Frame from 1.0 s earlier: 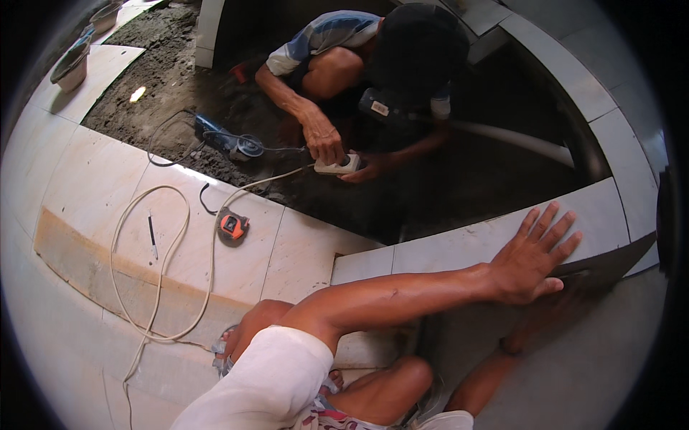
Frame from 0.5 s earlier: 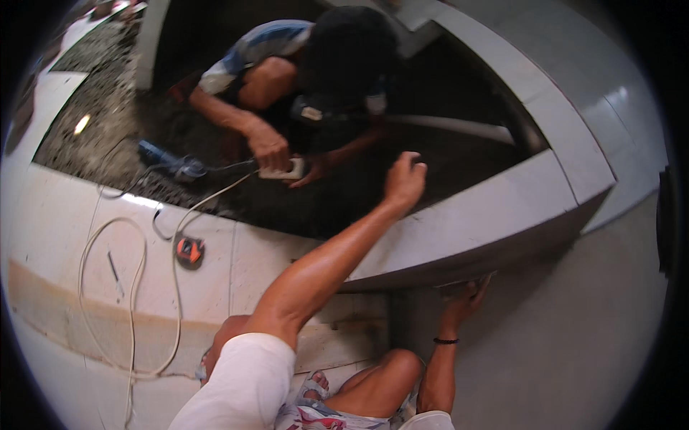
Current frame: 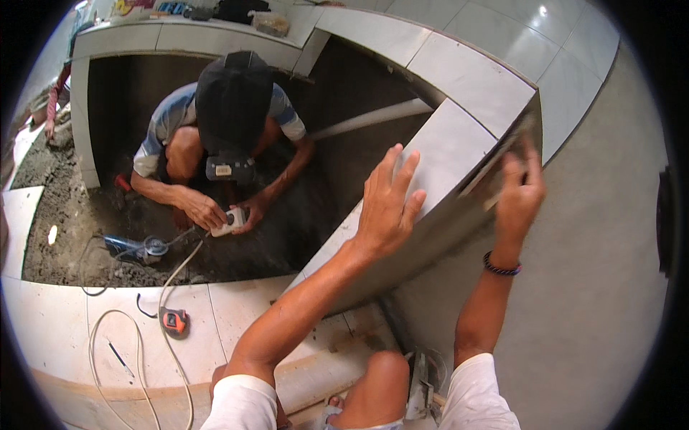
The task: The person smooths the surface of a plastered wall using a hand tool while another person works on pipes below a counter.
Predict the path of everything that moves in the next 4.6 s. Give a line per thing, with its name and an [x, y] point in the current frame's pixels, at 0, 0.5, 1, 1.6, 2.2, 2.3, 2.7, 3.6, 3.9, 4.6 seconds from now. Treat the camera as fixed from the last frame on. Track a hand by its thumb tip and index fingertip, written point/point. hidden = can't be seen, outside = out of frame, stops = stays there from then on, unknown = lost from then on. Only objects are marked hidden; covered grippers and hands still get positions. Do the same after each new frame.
small rectangular plastering float: [495, 164] [486, 184] [447, 220] [434, 236] [428, 243] [427, 244] [431, 243] [438, 239] stops
left hand: [423, 193]/[411, 155] [429, 208]/[421, 158] [470, 210]/[480, 145] [454, 211]/[483, 150] [476, 212]/[506, 146] [442, 240]/[474, 176] [373, 314]/[377, 264] [323, 319]/[299, 297] [304, 326]/[284, 311] [270, 320]/[254, 311]
right hand: [511, 158]/[520, 137] [496, 187]/[506, 174] [446, 226]/[460, 208] [432, 242]/[443, 226] [427, 250]/[440, 234] [427, 250]/[440, 233] [433, 247]/[447, 231] [446, 237]/[458, 220] stops

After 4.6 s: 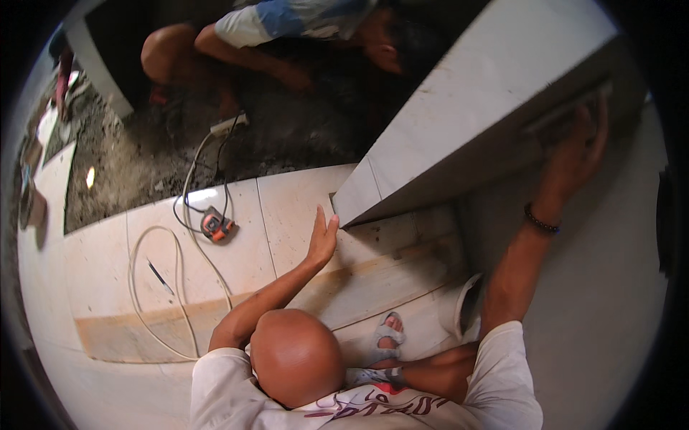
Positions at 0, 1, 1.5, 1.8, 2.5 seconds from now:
small rectangular plastering float: [567, 114] [468, 175] [410, 182] [417, 177] [437, 164]
left hand: [335, 216]/[317, 205] [426, 185]/[405, 113] [419, 172]/[405, 110] [419, 176]/[402, 110] [423, 201]/[397, 116]
right hand: [579, 113]/[584, 102] [456, 177]/[470, 168] [399, 194]/[412, 179] [498, 154]/[515, 145] [422, 185]/[436, 169]

